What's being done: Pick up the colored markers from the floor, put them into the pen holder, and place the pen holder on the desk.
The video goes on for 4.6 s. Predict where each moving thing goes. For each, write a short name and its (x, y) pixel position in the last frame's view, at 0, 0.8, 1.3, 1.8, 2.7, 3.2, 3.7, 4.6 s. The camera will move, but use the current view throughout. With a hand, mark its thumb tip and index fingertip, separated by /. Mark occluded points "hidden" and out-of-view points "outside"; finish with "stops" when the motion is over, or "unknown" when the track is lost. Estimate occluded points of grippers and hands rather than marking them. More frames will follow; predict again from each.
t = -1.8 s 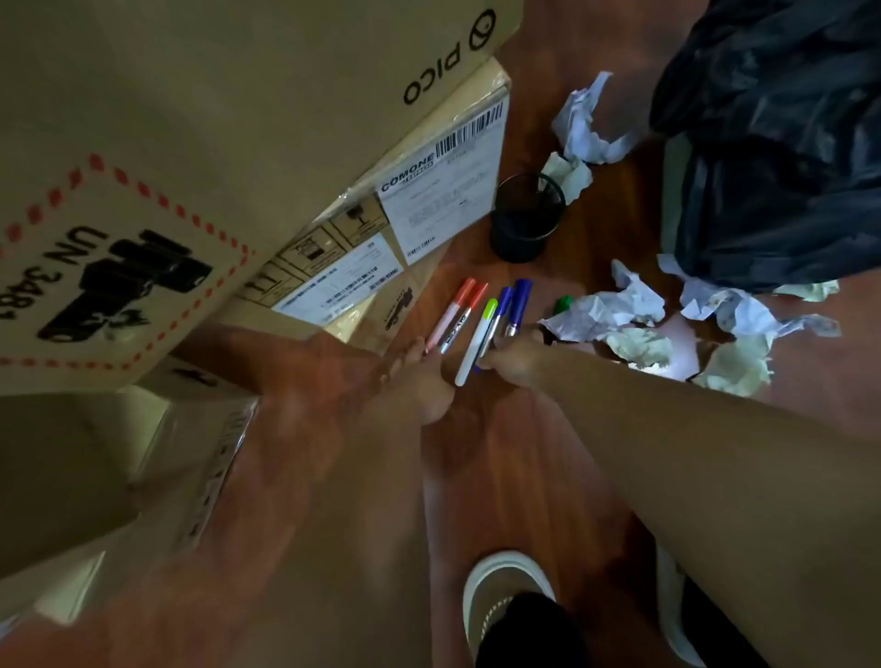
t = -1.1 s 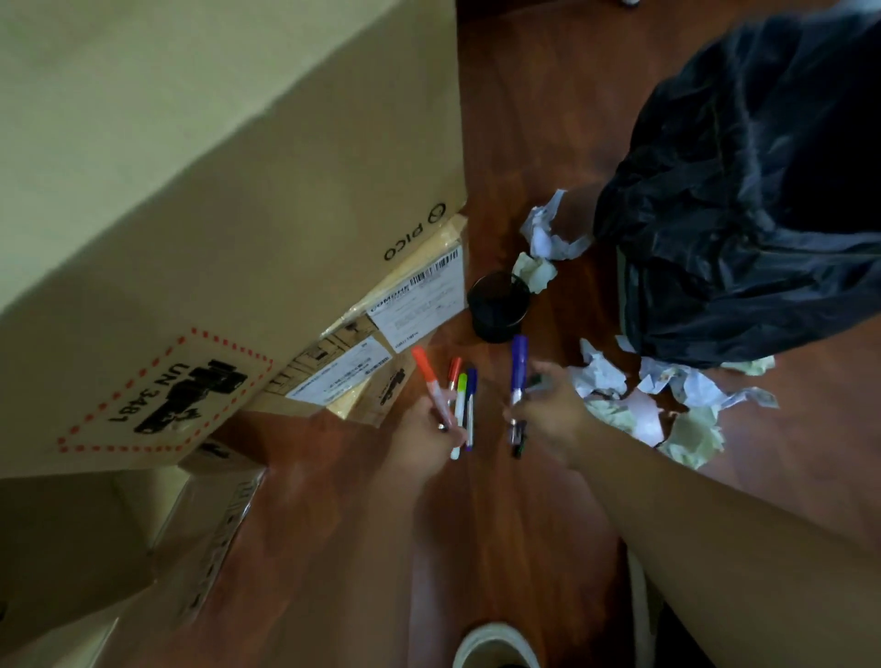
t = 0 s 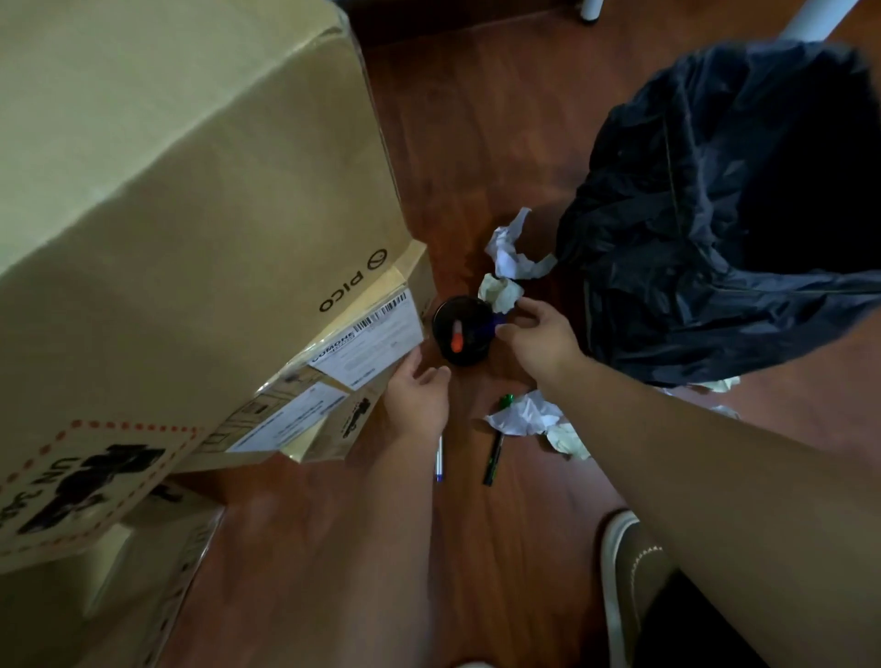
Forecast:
slim red-capped marker: hidden hidden (414, 418) (460, 336) (453, 325) stops
green-capped dark marker: (497, 441) (514, 370) (522, 334) (486, 315) stops
white marker with lime cap: (428, 443) (428, 443) (428, 443) (417, 448) (399, 457) (447, 364) hidden hidden
slim blue-capped marker: (439, 460) (439, 460) (439, 460) (440, 446) (442, 424) (491, 366) (517, 277) hidden
black mesh pen holder: (463, 331) (463, 331) (463, 331) (463, 331) (463, 331) (463, 331) (463, 331) (519, 359)

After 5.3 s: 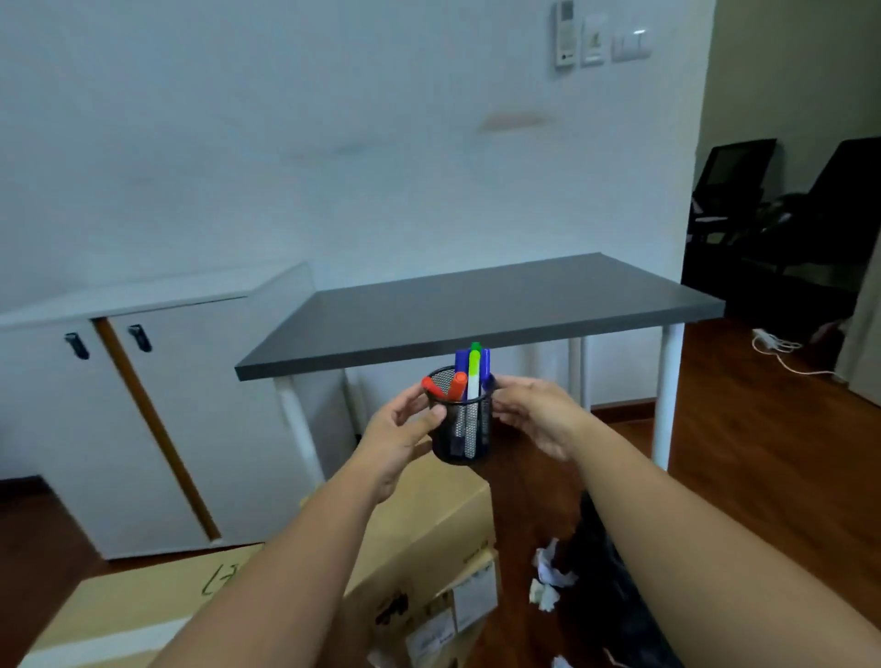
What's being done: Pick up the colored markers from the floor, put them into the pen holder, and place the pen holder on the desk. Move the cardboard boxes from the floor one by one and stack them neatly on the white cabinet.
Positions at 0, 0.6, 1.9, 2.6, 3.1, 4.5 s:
black mesh pen holder: (460, 417) (356, 334) (330, 306) (341, 285) stops
left hand: (446, 410)/(440, 383) (335, 325)/(333, 302) (317, 321)/(316, 304) (332, 304)/(332, 293) (339, 297)/(334, 289) (364, 358)/(349, 344)
right hand: (494, 401)/(476, 386) (384, 309)/(371, 303) (345, 313)/(344, 296) (354, 290)/(351, 284) (353, 284)/(352, 275) (436, 354)/(432, 334)

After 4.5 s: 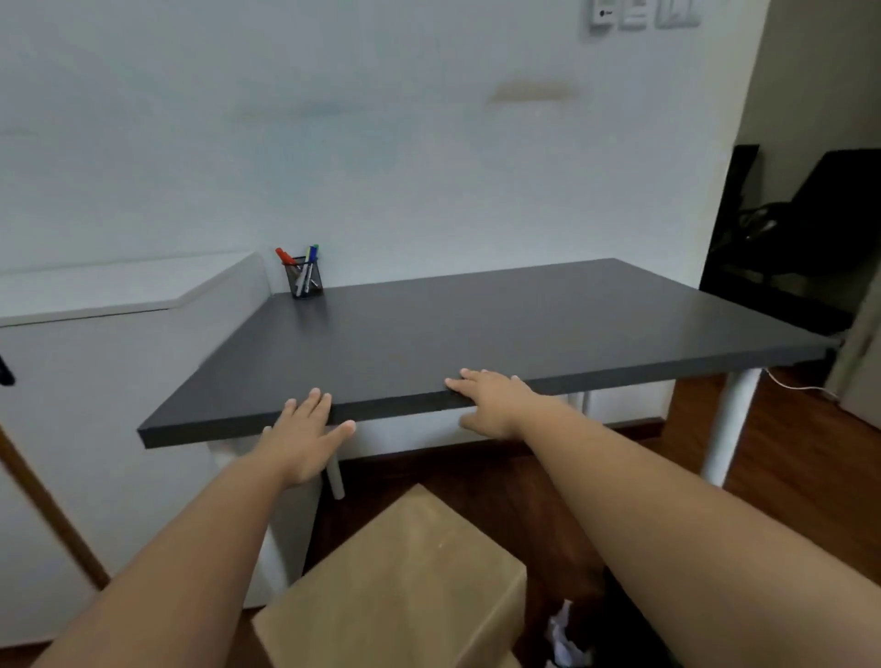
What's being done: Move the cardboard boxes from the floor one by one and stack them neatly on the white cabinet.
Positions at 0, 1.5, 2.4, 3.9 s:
left hand: (349, 419)/(326, 390) outside outside outside
right hand: (460, 414)/(449, 379) outside outside outside/(162, 645)

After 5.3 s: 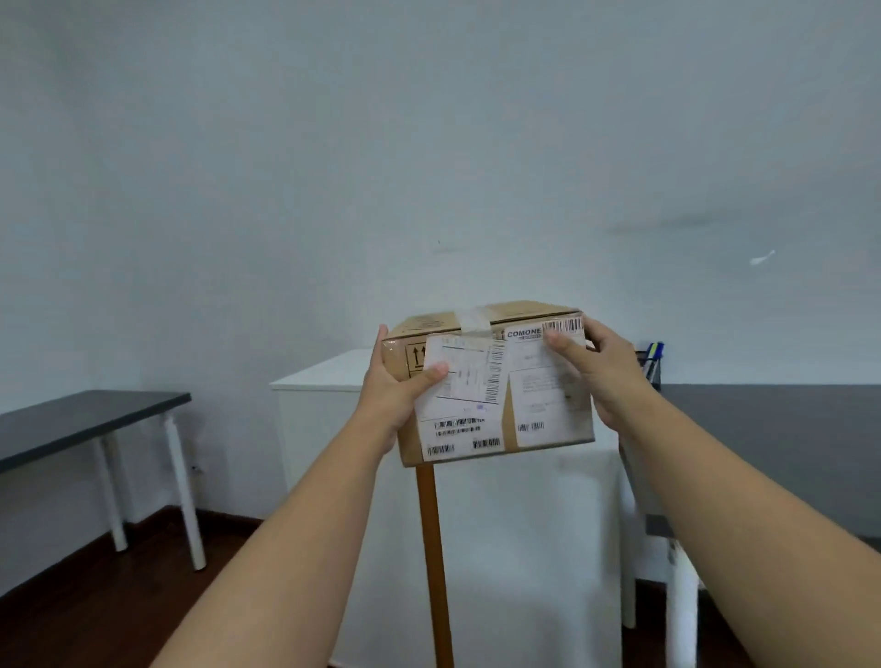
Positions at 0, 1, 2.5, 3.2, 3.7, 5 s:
cardboard box with white tape and two labels: (489, 383) (385, 351) (352, 340) (345, 341) stops
left hand: (458, 371)/(389, 327) (349, 355)/(323, 334) (350, 373)/(338, 363) (350, 374)/(335, 364) (351, 389)/(345, 377) outside
right hand: (545, 337)/(549, 320) (419, 366)/(434, 327) (389, 366)/(393, 342) (382, 361)/(387, 350) (423, 389)/(429, 379) outside

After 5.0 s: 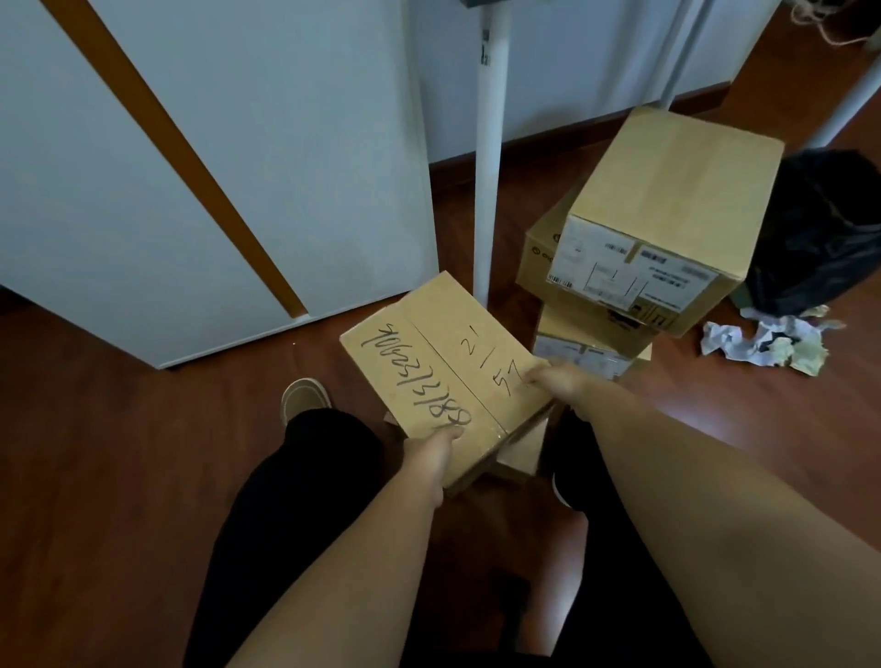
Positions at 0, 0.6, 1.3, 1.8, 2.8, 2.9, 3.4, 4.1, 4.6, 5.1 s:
cardboard box with handwriting and one label: (447, 375) (363, 257) outside outside outside outside outside outside stops
plain cardboard box with upside-down symbols: (512, 452) (512, 452) (512, 452) (512, 452) (512, 452) (512, 452) (512, 452) (512, 452) (512, 452) (464, 367)
left hand: (464, 424)/(425, 440) (272, 178)/(249, 184) unknown
right hand: (521, 376)/(529, 368) (413, 181)/(452, 176) unknown

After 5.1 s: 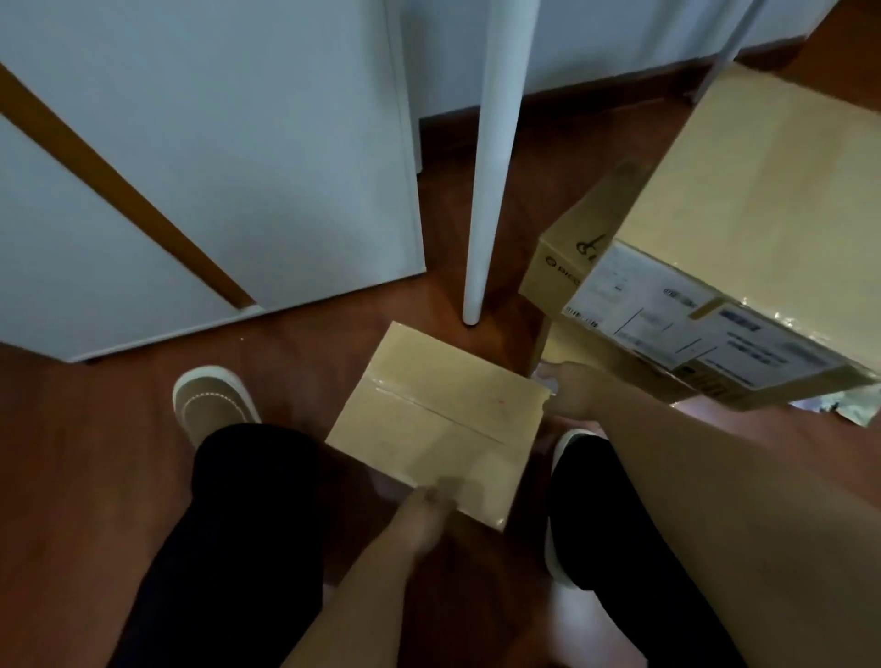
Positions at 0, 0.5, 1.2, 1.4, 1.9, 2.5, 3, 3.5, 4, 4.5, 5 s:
plain cardboard box with upside-down symbols: (440, 423) (437, 421) (411, 434) (383, 415) (108, 167) hidden hidden hidden hidden hidden hidden
left hand: (450, 505)/(456, 510) (476, 509)/(469, 506) (348, 433)/(315, 462) (292, 397)/(272, 422) outside unknown
right hand: (539, 406)/(537, 377) (530, 421)/(531, 393) (463, 375)/(469, 385) (431, 322)/(438, 332) (385, 146)/(391, 111) unknown

